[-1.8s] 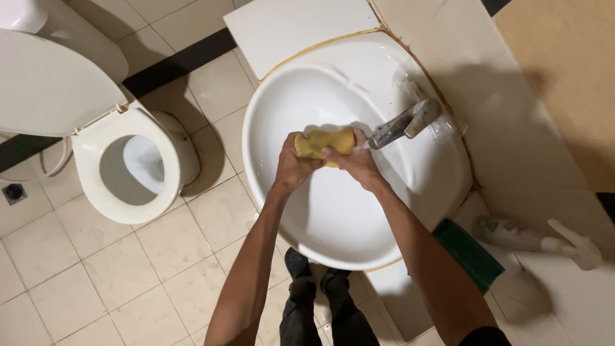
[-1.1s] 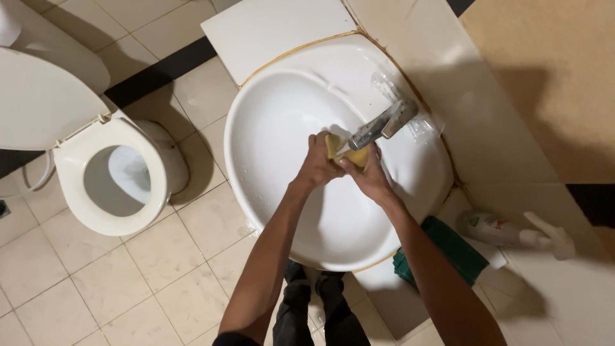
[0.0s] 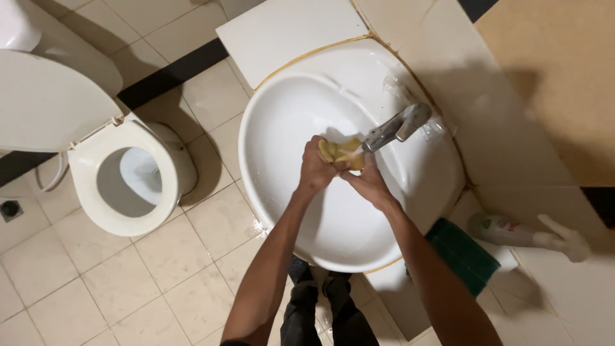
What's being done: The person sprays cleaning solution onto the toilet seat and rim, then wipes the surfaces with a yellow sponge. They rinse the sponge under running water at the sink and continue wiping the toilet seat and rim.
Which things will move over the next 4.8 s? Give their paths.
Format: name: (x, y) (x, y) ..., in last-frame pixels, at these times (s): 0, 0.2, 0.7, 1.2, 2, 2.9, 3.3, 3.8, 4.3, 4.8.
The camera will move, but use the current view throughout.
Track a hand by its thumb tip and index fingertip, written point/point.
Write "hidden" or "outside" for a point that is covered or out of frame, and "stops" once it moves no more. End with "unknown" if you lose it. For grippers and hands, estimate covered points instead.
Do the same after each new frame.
yellow sponge: (341, 154) (342, 158) (337, 158) (319, 191) (323, 180) (314, 182) (320, 183) (322, 184) (326, 185) (328, 175)
chrome faucet lever: (413, 121) (413, 121) (402, 124) (394, 141) stops
left hand: (350, 164)/(331, 147) (352, 167)/(330, 145) (348, 162)/(325, 152) (328, 189)/(323, 185) (308, 193)/(305, 169) (303, 194)/(303, 161) (301, 180)/(303, 174) (307, 193)/(305, 175) (303, 182)/(310, 177) (318, 194)/(315, 152)
right hand: (340, 173)/(358, 140) (372, 167)/(398, 145) (376, 172)/(388, 132) (327, 214)/(339, 173) (320, 207)/(331, 158) (310, 202)/(318, 158) (317, 192)/(328, 178) (324, 203)/(331, 166) (342, 192)/(335, 176) (330, 194)/(339, 151)

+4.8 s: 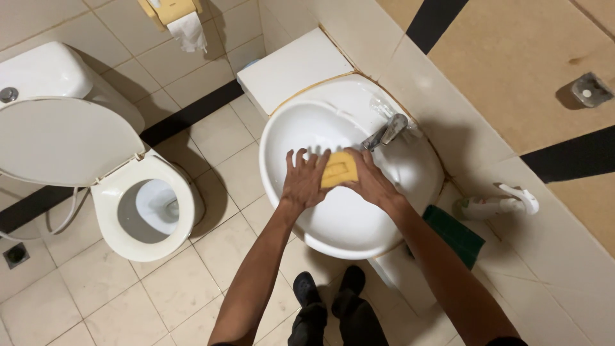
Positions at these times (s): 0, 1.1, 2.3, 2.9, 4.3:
yellow sponge: (339, 169) (350, 180) (335, 163) (357, 165) (358, 170)
left hand: (331, 187)/(328, 151) (339, 165)/(349, 170) (331, 172)/(313, 158) (352, 169)/(352, 152) (351, 180)/(350, 154)
right hand: (342, 185)/(347, 149) (389, 141)/(390, 126) (341, 181)/(351, 157) (353, 172)/(361, 151) (355, 178)/(361, 160)

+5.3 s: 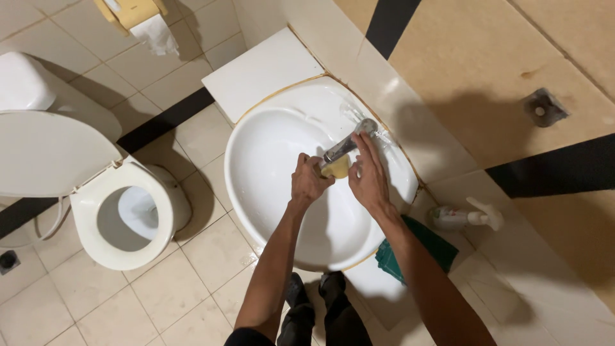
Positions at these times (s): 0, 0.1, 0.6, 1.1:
yellow sponge: (335, 167) (334, 167) (308, 183) (302, 192)
left hand: (333, 180)/(320, 162) (331, 179)/(320, 161) (307, 202)/(295, 170) (310, 220)/(300, 193)
right hand: (355, 166)/(355, 134) (349, 176)/(346, 146) (304, 196)/(328, 165) (287, 203)/(295, 185)

